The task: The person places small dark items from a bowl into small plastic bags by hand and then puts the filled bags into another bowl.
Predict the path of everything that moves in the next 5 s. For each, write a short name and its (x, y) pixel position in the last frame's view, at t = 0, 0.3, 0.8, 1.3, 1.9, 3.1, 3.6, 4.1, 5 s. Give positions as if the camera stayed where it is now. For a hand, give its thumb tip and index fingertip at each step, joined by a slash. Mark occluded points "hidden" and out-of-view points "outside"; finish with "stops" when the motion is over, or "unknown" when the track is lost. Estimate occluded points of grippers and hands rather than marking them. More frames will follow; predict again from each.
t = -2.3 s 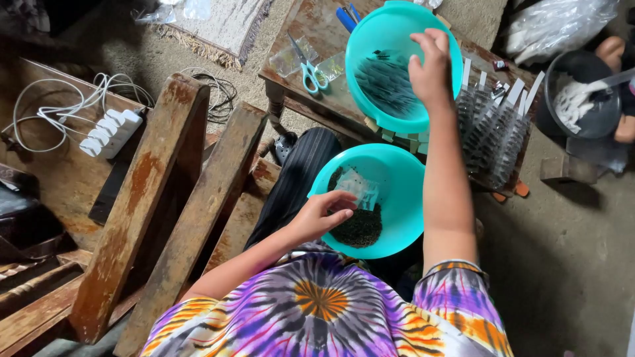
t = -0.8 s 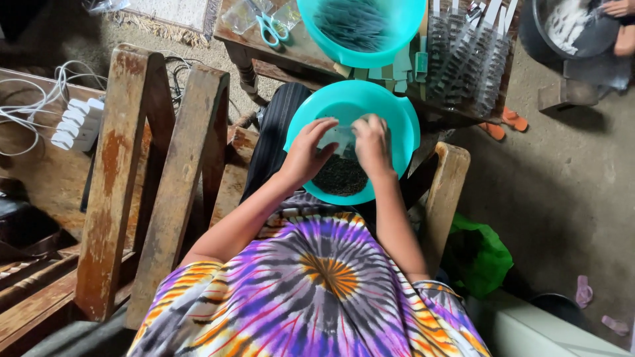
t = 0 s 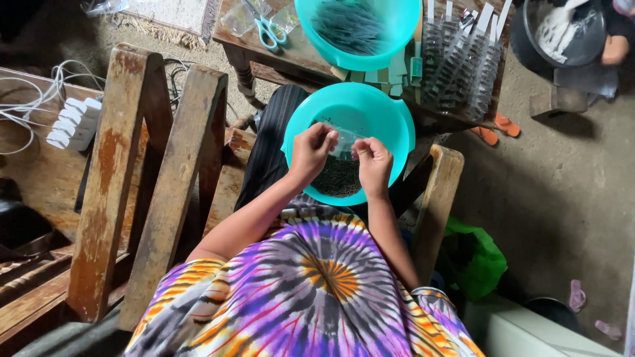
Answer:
left hand: (336, 132)/(336, 138) (327, 123)/(333, 131) (326, 126)/(329, 133) (339, 137)/(339, 138) (333, 134)/(335, 144) (321, 132)/(328, 141) (324, 133)/(330, 141) (325, 134)/(329, 139) (327, 141)/(330, 146)
right hand: (357, 138)/(354, 151) (347, 156)/(347, 153) (337, 169)/(338, 162) (360, 150)/(357, 152) (367, 145)/(360, 159) (335, 185)/(340, 180) (334, 178)/(341, 177) (340, 180)/(345, 180) (353, 167)/(354, 166)

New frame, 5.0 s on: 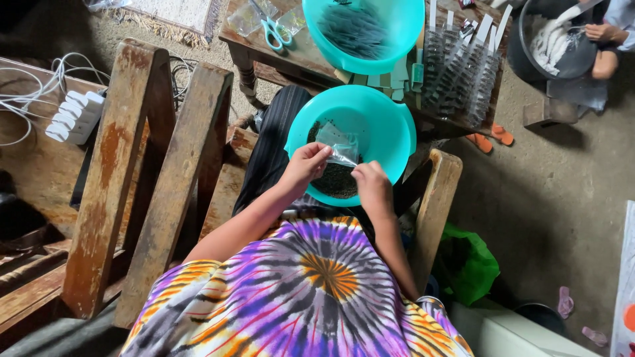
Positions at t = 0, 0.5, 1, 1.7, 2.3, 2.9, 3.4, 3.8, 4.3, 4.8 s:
right hand: (354, 173)/(356, 172) (364, 158)/(367, 157) (351, 168)/(352, 163) (366, 163)/(367, 161) (341, 191)/(347, 186) (362, 166)/(364, 161) (358, 160)/(358, 158) (344, 186)/(348, 185) (359, 157)/(362, 152) (351, 158)/(353, 153)

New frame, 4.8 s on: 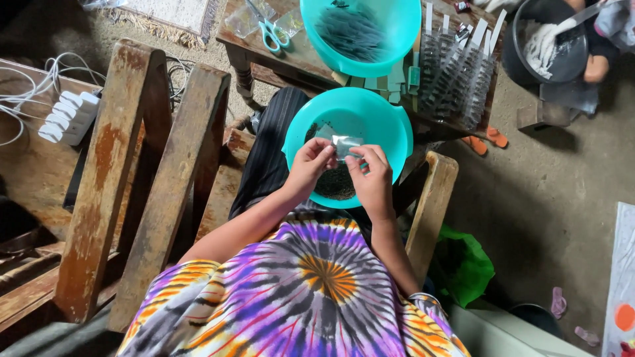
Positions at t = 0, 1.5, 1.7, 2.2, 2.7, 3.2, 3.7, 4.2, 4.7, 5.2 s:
small clear plastic bag: (346, 147) (357, 144) (357, 144) (358, 145) (360, 144) (359, 139) (359, 145) (356, 149) (355, 150) (351, 152)
left hand: (332, 147)/(335, 146) (348, 156)/(357, 121) (346, 152)/(356, 115) (350, 155)/(354, 135) (350, 148)/(352, 152) (346, 158)/(349, 150) (345, 159)/(349, 153) (344, 165)/(348, 158) (343, 163)/(347, 157) (339, 163)/(345, 160)

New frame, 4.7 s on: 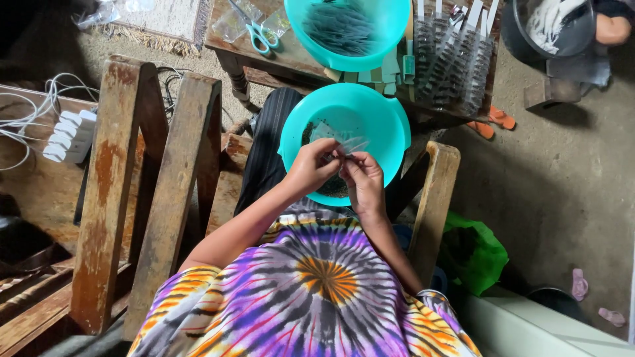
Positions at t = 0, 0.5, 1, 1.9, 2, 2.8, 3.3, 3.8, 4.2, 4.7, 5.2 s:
small clear plastic bag: (351, 147) (348, 149) (348, 151) (345, 156) (345, 155) (343, 158) (340, 156) (358, 147) (357, 146) (366, 148) hidden
left hand: (340, 161)/(344, 155) (336, 162)/(342, 158) (337, 166)/(342, 160) (336, 172)/(339, 165) (335, 172)/(339, 164) (334, 180)/(335, 178) (331, 172)/(334, 166) (338, 163)/(348, 126) (342, 161)/(349, 122) (343, 160)/(349, 120) (325, 139)/(314, 98)
right hand: (345, 159)/(348, 157) (346, 160)/(347, 161) (346, 161)/(344, 156) (339, 167)/(341, 158) (339, 168)/(341, 159) (341, 161)/(338, 156) (356, 161)/(348, 158) (349, 162)/(351, 159) (353, 158)/(357, 159) (363, 148)/(371, 132) (351, 85)/(349, 83)

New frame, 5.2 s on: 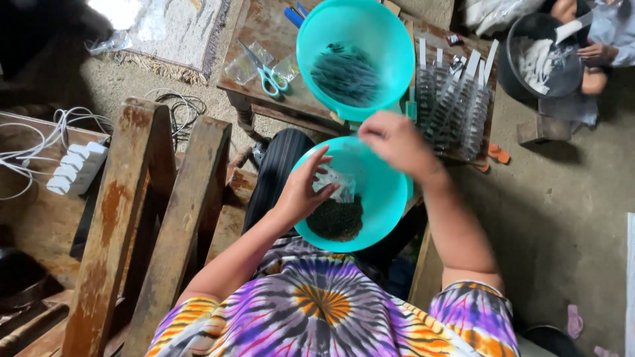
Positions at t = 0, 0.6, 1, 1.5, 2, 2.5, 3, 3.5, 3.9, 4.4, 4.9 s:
small clear plastic bag: hidden hidden hidden hidden hidden (351, 171) (350, 187) (353, 188) (352, 185) (345, 179) (347, 182)
left hand: (334, 186)/(325, 147) (334, 193)/(336, 180) (338, 199)/(340, 189) (320, 200)/(332, 191) (335, 225)/(343, 216) (336, 220)/(339, 208) (348, 185)/(346, 182) (350, 187)/(347, 184) (343, 183)/(344, 189) (329, 175)/(334, 179) (331, 180)/(335, 186)
right hand: (362, 138)/(360, 135) (363, 47)/(364, 54) (379, 67)/(379, 64) (378, 175)/(369, 170) (341, 190)/(359, 166) (354, 178)/(361, 175) (353, 187)/(353, 187) (364, 183)/(360, 190) (363, 177)/(362, 189) (340, 216)/(347, 213) (333, 222)/(337, 220)

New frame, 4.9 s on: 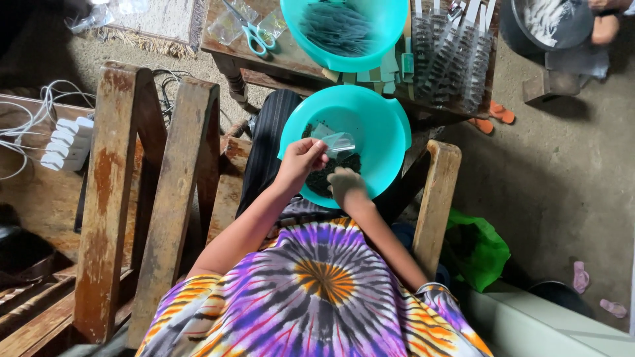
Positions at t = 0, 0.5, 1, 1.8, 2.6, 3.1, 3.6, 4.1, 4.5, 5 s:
left hand: (323, 141)/(328, 148) (325, 149)/(330, 153) (324, 150)/(329, 154) (327, 153)/(330, 156) (328, 154)/(332, 156) (327, 154)/(330, 157) (328, 154)/(333, 155) (331, 156)/(337, 151) (327, 155)/(333, 150) (333, 155)/(339, 148)
right hand: (330, 188)/(334, 185) (361, 157)/(364, 155) (349, 155)/(347, 153) (364, 164)/(365, 163) (326, 185)/(332, 178) (357, 163)/(357, 161) (360, 148)/(357, 145) (331, 183)/(337, 175) (352, 167)/(350, 166) (360, 144)/(361, 141)

